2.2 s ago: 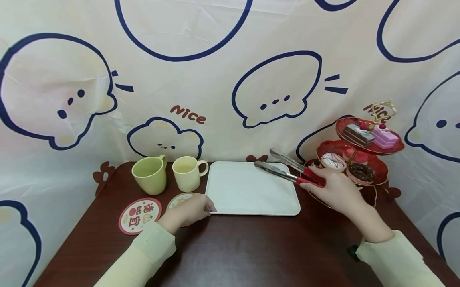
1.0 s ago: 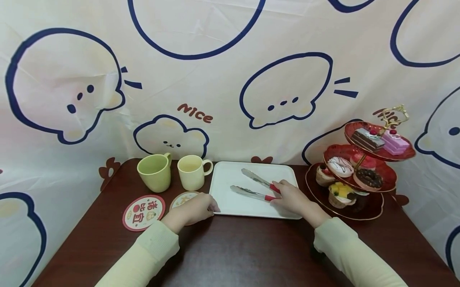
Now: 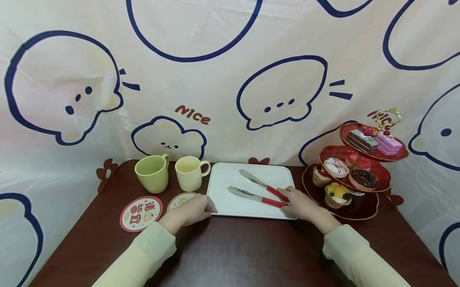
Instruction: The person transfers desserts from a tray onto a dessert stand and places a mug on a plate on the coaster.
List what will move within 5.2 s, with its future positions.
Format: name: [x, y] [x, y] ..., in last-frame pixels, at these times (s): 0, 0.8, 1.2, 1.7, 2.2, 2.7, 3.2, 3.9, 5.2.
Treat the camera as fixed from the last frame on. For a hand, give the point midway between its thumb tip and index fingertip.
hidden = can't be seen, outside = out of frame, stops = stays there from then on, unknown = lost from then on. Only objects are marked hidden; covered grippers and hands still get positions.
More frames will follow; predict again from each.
orange-rimmed round coaster: [182, 203] [182, 203] [182, 203] [182, 203] [186, 210] [186, 213] [189, 223] [200, 234] [221, 243]
left hand: [208, 215] [203, 208] [179, 205] [172, 200] [176, 198] [176, 203] [177, 213] [185, 228] [203, 242]
right hand: [274, 199] [275, 201] [249, 211] [210, 233] [199, 231] [201, 232] [206, 240] [221, 246] [232, 235]

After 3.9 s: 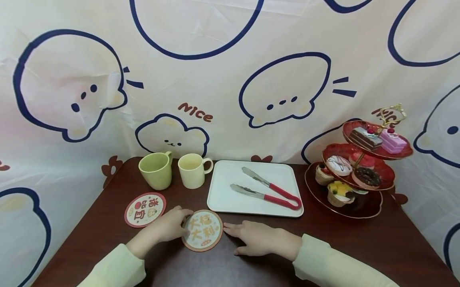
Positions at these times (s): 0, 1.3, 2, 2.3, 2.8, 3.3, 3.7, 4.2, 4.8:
orange-rimmed round coaster: [202, 230] [225, 239] [236, 243] [242, 243] [249, 245] [256, 246] [264, 249] [277, 249] [295, 250]
left hand: [187, 225] [205, 239] [216, 240] [221, 241] [230, 242] [236, 242] [240, 242] [243, 242] [243, 241]
right hand: [223, 242] [234, 232] [241, 231] [245, 232] [252, 233] [259, 235] [267, 237] [281, 238] [299, 240]

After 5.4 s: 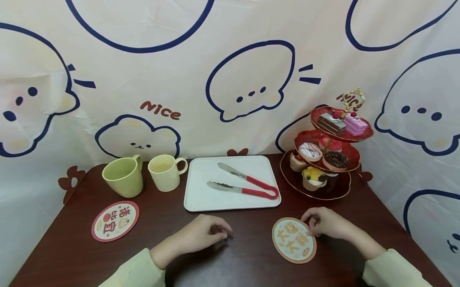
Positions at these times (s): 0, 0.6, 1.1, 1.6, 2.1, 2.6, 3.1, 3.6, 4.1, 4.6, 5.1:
orange-rimmed round coaster: [294, 240] [314, 236] [328, 235] [340, 234] [350, 231] [358, 230] [360, 230] stops
left hand: [225, 234] [218, 228] [207, 223] [194, 215] [177, 197] [152, 181] [153, 174] [158, 170] stops
right hand: [299, 228] [321, 226] [335, 224] [346, 223] [357, 221] [365, 220] unknown

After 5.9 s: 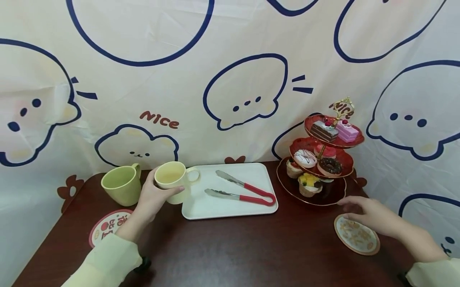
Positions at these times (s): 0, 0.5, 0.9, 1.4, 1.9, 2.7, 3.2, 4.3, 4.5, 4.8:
pale yellow mug: [172, 182] [187, 186] [202, 194] [223, 204] [238, 213] [242, 216] [247, 214] [307, 202] [317, 204] [333, 204]
left hand: [167, 176] [182, 182] [199, 190] [221, 199] [236, 207] [240, 209] [241, 209] [182, 199] [172, 195] [163, 200]
right hand: [335, 209] [310, 205] [294, 202] [276, 205] [261, 212] [258, 219] [263, 216] [326, 205] [337, 208] [353, 212]

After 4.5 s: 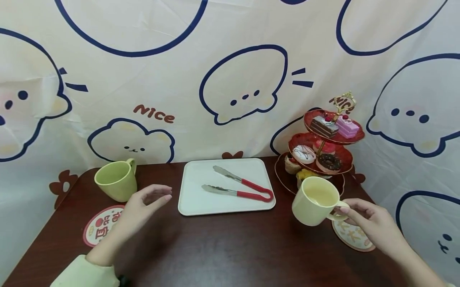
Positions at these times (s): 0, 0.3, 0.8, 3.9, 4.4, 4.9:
pale yellow mug: [316, 202] [331, 202] [355, 210] [363, 221] stops
red-rimmed round coaster: [106, 225] [106, 225] [106, 225] hidden hidden [123, 235]
left hand: [167, 192] [158, 197] [133, 205] unknown
right hand: [335, 206] [351, 209] [373, 220] [395, 220] [365, 207] [305, 204]

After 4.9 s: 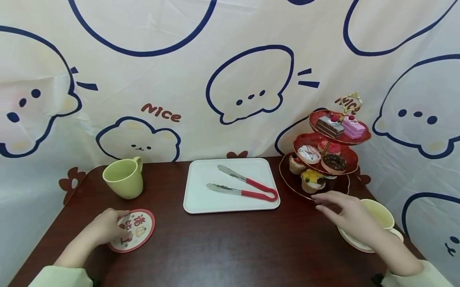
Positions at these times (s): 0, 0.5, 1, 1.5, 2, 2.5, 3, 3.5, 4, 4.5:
red-rimmed round coaster: [132, 230] [136, 233] [144, 235] [154, 238] [167, 241] [184, 245] [202, 249] [214, 250] [224, 249] [232, 249]
left hand: [126, 224] [129, 225] [134, 228] [142, 232] [153, 236] [167, 242] [182, 247] [194, 247] [206, 247] [214, 247]
right hand: [310, 204] [267, 216] [242, 229] [227, 237] [213, 243] [213, 243] [219, 241] [225, 240] [233, 237] [240, 234]

